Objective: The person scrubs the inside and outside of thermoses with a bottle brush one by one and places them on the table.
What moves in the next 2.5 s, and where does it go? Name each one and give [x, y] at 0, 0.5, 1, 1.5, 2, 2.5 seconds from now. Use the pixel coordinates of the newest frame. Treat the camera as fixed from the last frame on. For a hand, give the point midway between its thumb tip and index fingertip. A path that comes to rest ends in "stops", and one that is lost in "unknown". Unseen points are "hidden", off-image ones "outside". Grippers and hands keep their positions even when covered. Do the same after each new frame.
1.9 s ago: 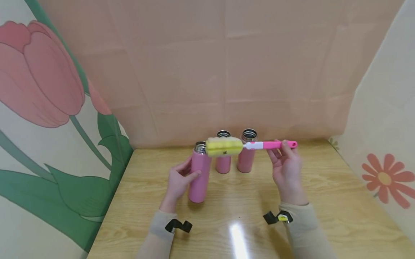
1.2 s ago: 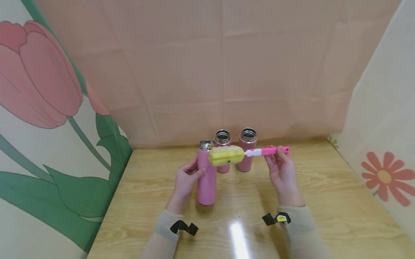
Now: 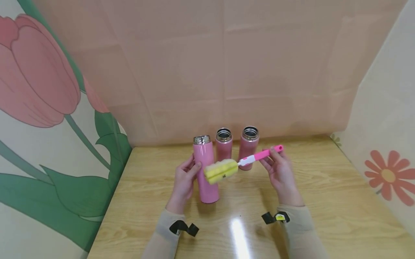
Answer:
pink thermos: [206, 170] [200, 166] [206, 171] [211, 174] [213, 172] [214, 177]
bottle brush with yellow sponge and pink handle: [244, 163] [242, 174] [243, 167] [248, 155] [245, 154] [248, 150]
left hand: [207, 158] [201, 154] [208, 157] [212, 159] [212, 159] [219, 162]
right hand: [279, 148] [271, 151] [276, 149] [285, 147] [282, 149] [287, 148]

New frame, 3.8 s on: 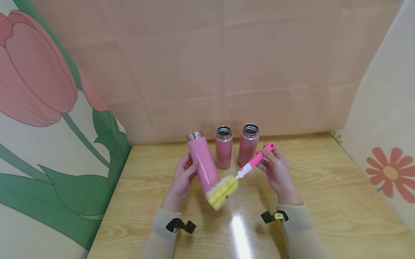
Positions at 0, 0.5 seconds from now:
pink thermos: [204, 165] [211, 171]
bottle brush with yellow sponge and pink handle: [242, 173] [245, 159]
right hand: [271, 149] [280, 146]

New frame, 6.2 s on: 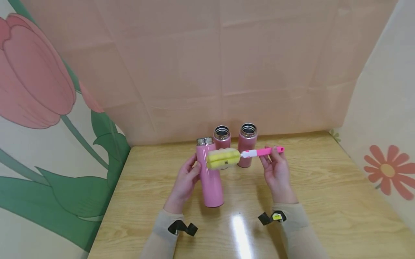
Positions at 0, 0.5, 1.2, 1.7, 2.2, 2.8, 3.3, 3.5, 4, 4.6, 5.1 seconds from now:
bottle brush with yellow sponge and pink handle: [245, 155] [243, 153] [244, 151] [244, 158] [241, 170] [242, 171] [244, 158] [246, 156] [243, 156] [246, 153] [243, 161]
right hand: [281, 146] [281, 148] [283, 146] [280, 146] [272, 148] [271, 148] [279, 146] [282, 146] [280, 146] [283, 146] [276, 147]

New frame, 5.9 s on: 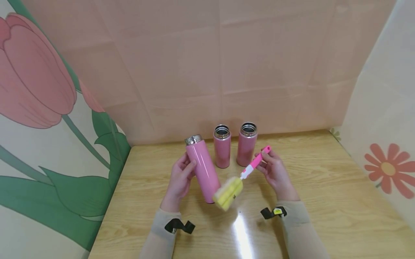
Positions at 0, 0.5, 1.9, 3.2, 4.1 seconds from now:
pink thermos: [204, 170] [208, 176] [209, 173] [198, 159] [196, 160]
bottle brush with yellow sponge and pink handle: [244, 176] [241, 164] [246, 156] [238, 179] [238, 179]
left hand: [204, 154] [209, 159] [211, 158] [196, 146] [193, 147]
right hand: [269, 151] [273, 149] [281, 146] [269, 159] [269, 159]

